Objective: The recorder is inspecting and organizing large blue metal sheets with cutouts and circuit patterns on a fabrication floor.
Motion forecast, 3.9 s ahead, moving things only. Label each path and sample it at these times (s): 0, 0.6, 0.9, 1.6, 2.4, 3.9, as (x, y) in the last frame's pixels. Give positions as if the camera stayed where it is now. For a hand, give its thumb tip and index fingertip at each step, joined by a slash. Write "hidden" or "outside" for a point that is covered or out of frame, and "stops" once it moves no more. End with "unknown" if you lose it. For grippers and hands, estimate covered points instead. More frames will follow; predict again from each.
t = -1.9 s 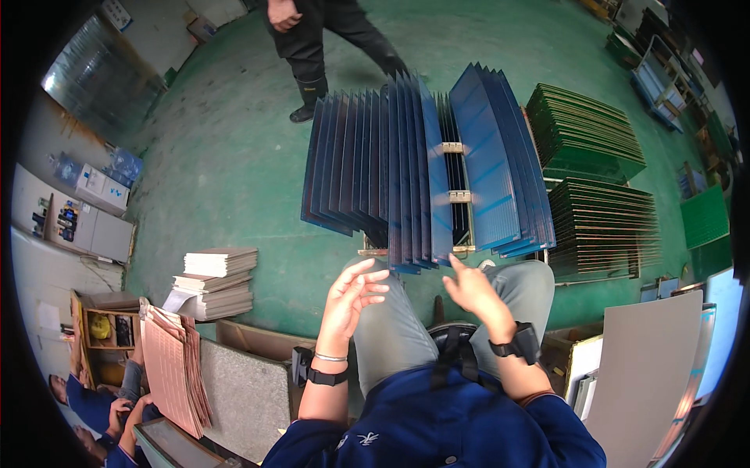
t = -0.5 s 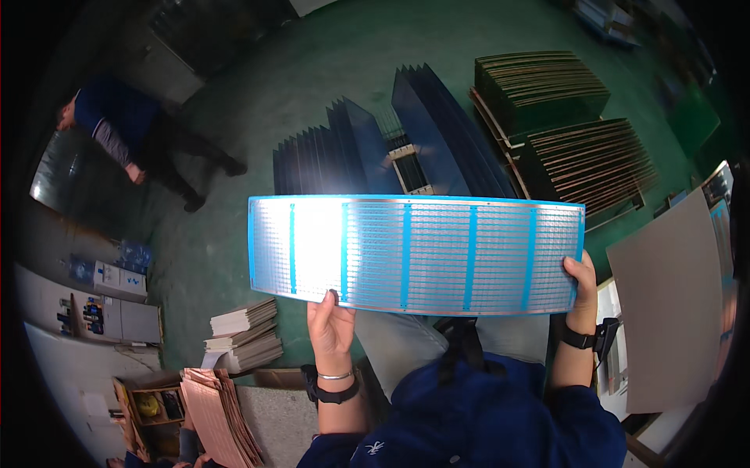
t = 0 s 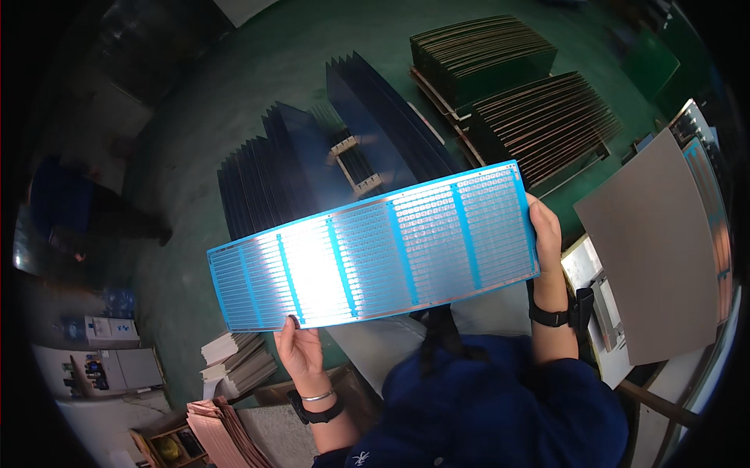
blue circuit-patterned metal sheet: (375, 255) (380, 256) (364, 261) (417, 247) (449, 271) (415, 254)
left hand: (288, 321)/(278, 300) (291, 325)/(279, 301) (322, 326)/(311, 300) (300, 333)/(294, 303) (308, 323)/(304, 309) (264, 320)/(259, 304)
right hand: (531, 204)/(507, 193) (535, 199)/(516, 188) (532, 202)/(521, 195) (562, 201)/(554, 194) (589, 201)/(591, 184) (565, 195)/(567, 174)

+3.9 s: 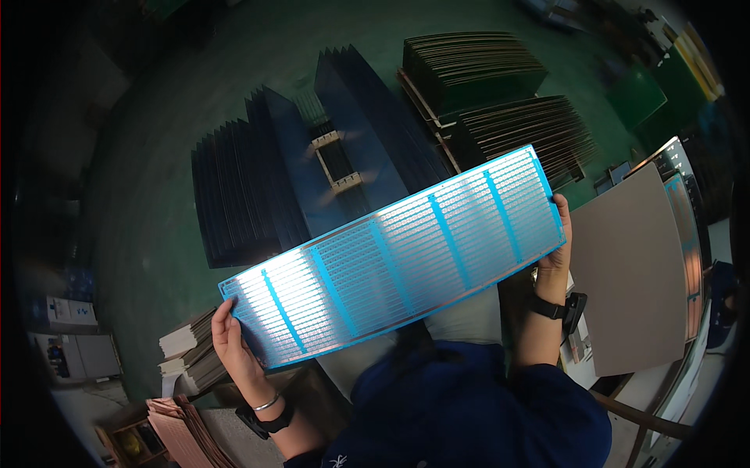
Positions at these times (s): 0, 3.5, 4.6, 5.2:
blue circuit-patterned metal sheet: (396, 260) (354, 240) (372, 255) (371, 255)
left hand: (232, 319)/(228, 302) (209, 322)/(211, 290) (217, 329)/(217, 310) (219, 334)/(245, 304)
right hand: (549, 214)/(552, 194) (541, 219)/(516, 212) (530, 211)/(518, 200) (539, 209)/(529, 200)

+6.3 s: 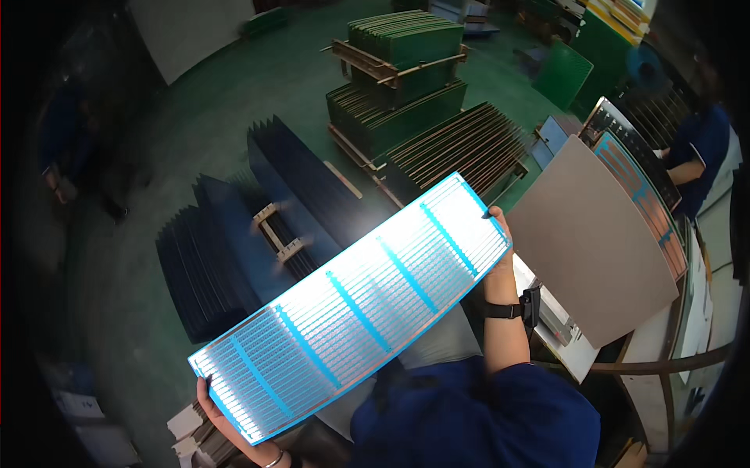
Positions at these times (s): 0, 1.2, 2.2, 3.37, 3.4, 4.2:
blue circuit-patterned metal sheet: (357, 310) (339, 310) (341, 318) (324, 310) (324, 313) (281, 172)
left hand: (224, 390)/(203, 372) (204, 394)/(205, 375) (198, 396)/(198, 377) (211, 391)/(195, 370) (210, 392)/(194, 370) (231, 378)/(227, 359)
right hand: (490, 218)/(488, 212) (486, 215)/(473, 203) (469, 223)/(449, 210) (475, 229)/(453, 233) (472, 231)/(452, 236) (368, 257)/(359, 248)

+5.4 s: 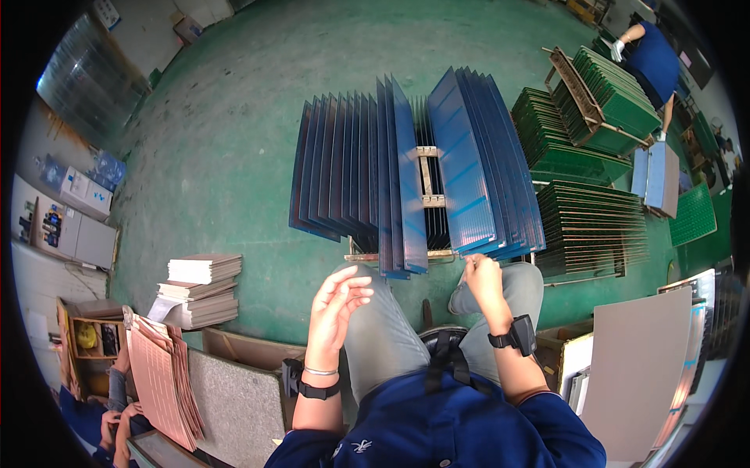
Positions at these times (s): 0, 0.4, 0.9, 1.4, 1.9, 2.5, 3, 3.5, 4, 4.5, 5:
blue circuit-patterned metal sheet: (408, 175) (411, 171) (462, 165) (486, 267) (456, 295) (452, 293) (503, 308) (517, 305) (524, 298) (555, 320) (542, 311)
right hand: (467, 259)/(471, 256) (415, 275)/(425, 237) (463, 260)/(466, 244) (583, 291)/(572, 272) (595, 284)/(582, 277) (591, 284)/(578, 280) (602, 286)/(587, 279) (605, 288)/(589, 280) (603, 293)/(594, 274) (615, 298)/(618, 286) (617, 297)/(615, 275)

